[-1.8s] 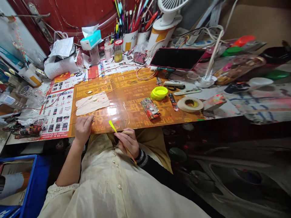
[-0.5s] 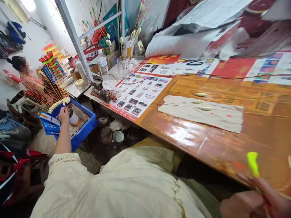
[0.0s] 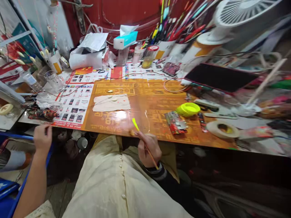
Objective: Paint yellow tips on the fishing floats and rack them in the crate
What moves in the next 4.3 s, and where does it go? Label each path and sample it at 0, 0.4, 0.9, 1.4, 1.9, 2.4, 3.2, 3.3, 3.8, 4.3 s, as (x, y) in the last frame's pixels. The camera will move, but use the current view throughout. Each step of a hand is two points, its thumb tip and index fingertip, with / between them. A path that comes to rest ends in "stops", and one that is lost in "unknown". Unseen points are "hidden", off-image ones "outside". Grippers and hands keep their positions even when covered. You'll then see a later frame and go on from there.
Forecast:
paintbrush with yellow-coated tip: (145, 144) (149, 139) (149, 133) (153, 125) (157, 128) (157, 128) (161, 118) (162, 118) (164, 121) (162, 131)
thin fishing float with cream body: (114, 100) (114, 100) (113, 100) (111, 116) (112, 120) (112, 121) (106, 117) (108, 116) (110, 113) (108, 116)
left hand: (51, 128)/(49, 128) (108, 99)/(107, 101) (104, 101)/(103, 103) (97, 117)/(98, 116) (82, 119)/(87, 116) (79, 120)/(83, 117) (92, 118)/(94, 109) (104, 119)/(109, 110) (113, 118)/(117, 113) (113, 119)/(117, 116)
right hand: (140, 140)/(138, 133) (145, 137)/(144, 128) (144, 132)/(145, 122) (147, 127)/(154, 116) (152, 130)/(157, 119) (152, 130)/(157, 119) (156, 124)/(160, 112) (156, 123)/(161, 111) (158, 123)/(168, 111) (156, 133)/(160, 121)

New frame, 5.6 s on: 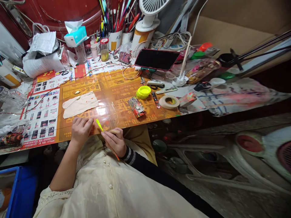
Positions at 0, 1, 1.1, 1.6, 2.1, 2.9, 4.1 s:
paintbrush with yellow-coated tip: (108, 140) (109, 141) (108, 141) (102, 141) (103, 142) (99, 142) (98, 143)
thin fishing float with cream body: (85, 122) (84, 122) (83, 123) (80, 124) (80, 124) (77, 126) (76, 126)
left hand: (92, 123)/(94, 118) (91, 123)/(92, 120) (89, 123)/(90, 120) (87, 124)/(88, 122) (87, 124)/(89, 121) (84, 126)/(85, 122) (84, 126)/(85, 122)
right hand: (106, 138)/(100, 134) (107, 138)/(102, 134) (106, 139)/(102, 135) (101, 139)/(96, 134) (102, 139)/(96, 134) (98, 141)/(91, 137) (97, 140)/(91, 136)

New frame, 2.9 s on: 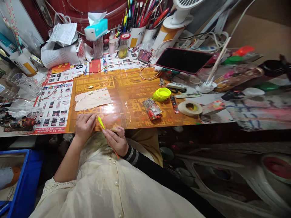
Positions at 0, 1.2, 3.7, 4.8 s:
paintbrush with yellow-coated tip: (108, 137) (108, 138) (118, 143) (126, 127)
thin fishing float with cream body: (88, 118) (87, 118) outside hidden
thin fishing float with cream body: (90, 93) (90, 93) (90, 93) (86, 104)
left hand: (95, 119)/(97, 115) (94, 120)/(97, 115) outside (76, 110)/(77, 110)
right hand: (107, 136)/(102, 130) (106, 135)/(101, 130) (115, 140)/(109, 134) (123, 127)/(120, 119)

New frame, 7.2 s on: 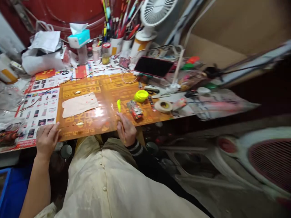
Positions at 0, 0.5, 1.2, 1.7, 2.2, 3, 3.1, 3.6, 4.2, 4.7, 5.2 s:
paintbrush with yellow-coated tip: (122, 122) (124, 121) (117, 140) (110, 141) (109, 140) (108, 139) (108, 139) (110, 140) (104, 142) stops
thin fishing float with cream body: (80, 124) (84, 120) (82, 123) (86, 121) (86, 121) (86, 121) (86, 121) (86, 120) (80, 124) stops
left hand: (59, 131)/(59, 122) (89, 124)/(91, 118) (89, 125)/(91, 121) (93, 123)/(95, 120) (93, 123)/(95, 120) (93, 123)/(94, 120) (93, 123)/(94, 120) (93, 123)/(95, 119) (88, 124)/(89, 121) stops
right hand: (119, 124)/(120, 114) (121, 123)/(122, 113) (114, 139)/(111, 132) (107, 139)/(104, 134) (106, 138)/(102, 133) (106, 137)/(102, 132) (106, 137)/(103, 132) (107, 137)/(104, 132) (102, 140)/(99, 135) stops

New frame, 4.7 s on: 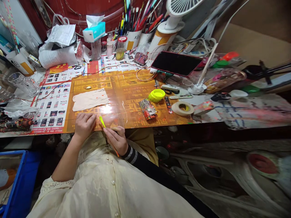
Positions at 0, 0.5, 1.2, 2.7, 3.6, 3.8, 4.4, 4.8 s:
paintbrush with yellow-coated tip: (109, 137) (110, 137) (109, 137) (106, 137) (106, 137) (106, 137) (119, 138) (136, 124)
left hand: (95, 119)/(97, 116) (95, 119)/(97, 116) (95, 119)/(97, 116) (92, 119)/(94, 115) (92, 119)/(94, 114) (92, 119)/(94, 114) (90, 118)/(92, 112) (93, 120)/(97, 114)
right hand: (107, 135)/(104, 129) (109, 135)/(106, 128) (107, 135)/(104, 129) (104, 135)/(100, 129) (104, 135)/(100, 129) (105, 135)/(100, 129) (116, 136)/(112, 130) (132, 122)/(127, 116)

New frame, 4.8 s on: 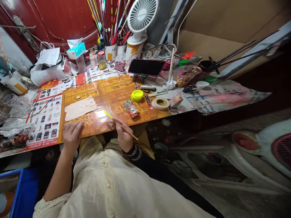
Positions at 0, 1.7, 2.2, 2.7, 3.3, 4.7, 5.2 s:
thin fishing float with cream body: (76, 125) outside hidden hidden hidden hidden hidden
thin fishing float with cream body: (78, 97) (78, 97) (78, 97) (78, 97) (78, 100) (82, 129) (82, 129)
left hand: (83, 127)/(85, 121) outside unknown

